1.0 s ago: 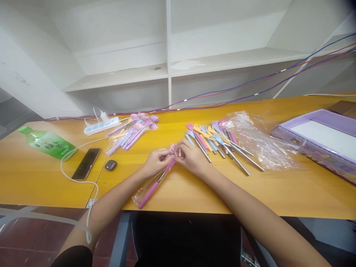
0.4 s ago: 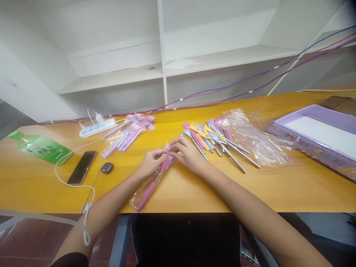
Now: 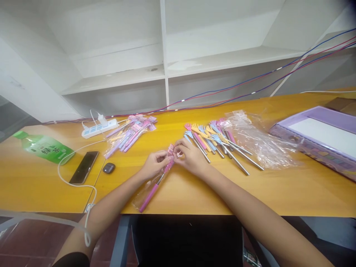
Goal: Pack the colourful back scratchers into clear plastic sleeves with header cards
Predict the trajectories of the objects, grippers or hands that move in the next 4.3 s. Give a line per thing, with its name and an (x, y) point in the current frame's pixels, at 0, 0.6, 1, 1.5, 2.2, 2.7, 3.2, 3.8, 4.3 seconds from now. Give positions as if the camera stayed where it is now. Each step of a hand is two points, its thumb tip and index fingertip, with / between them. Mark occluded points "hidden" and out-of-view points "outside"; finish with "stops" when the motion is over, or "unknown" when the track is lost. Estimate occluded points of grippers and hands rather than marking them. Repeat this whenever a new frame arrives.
pink back scratcher: (157, 183) (157, 185) (156, 184) (155, 183) (155, 184) (161, 177) (179, 157) (187, 149) (189, 146)
clear plastic sleeve: (154, 182) (154, 183) (153, 182) (153, 181) (152, 182) (159, 172) (177, 151) (189, 141) (194, 139)
left hand: (173, 158)/(176, 158) (173, 159)/(177, 158) (172, 158)/(175, 158) (172, 158)/(175, 157) (172, 158)/(176, 156) (163, 148)/(165, 147) (175, 162)/(171, 154) (175, 163)/(182, 160) (170, 160)/(169, 163)
right hand: (174, 154)/(175, 154) (178, 153)/(178, 155) (185, 147)/(178, 149) (181, 149)/(180, 150) (179, 151)/(178, 151) (180, 143)/(179, 146) (172, 150)/(175, 152) (182, 138)/(188, 145) (187, 134)/(192, 141)

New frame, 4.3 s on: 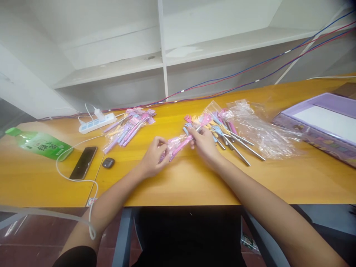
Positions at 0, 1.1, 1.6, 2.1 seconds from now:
pink back scratcher: (189, 138) (182, 136) (181, 142) (179, 141)
clear plastic sleeve: (194, 131) (279, 96) (268, 107) (255, 119)
left hand: (170, 153)/(169, 156) (151, 138)/(154, 141) stops
right hand: (186, 126)/(192, 133) (276, 82)/(261, 92) unknown

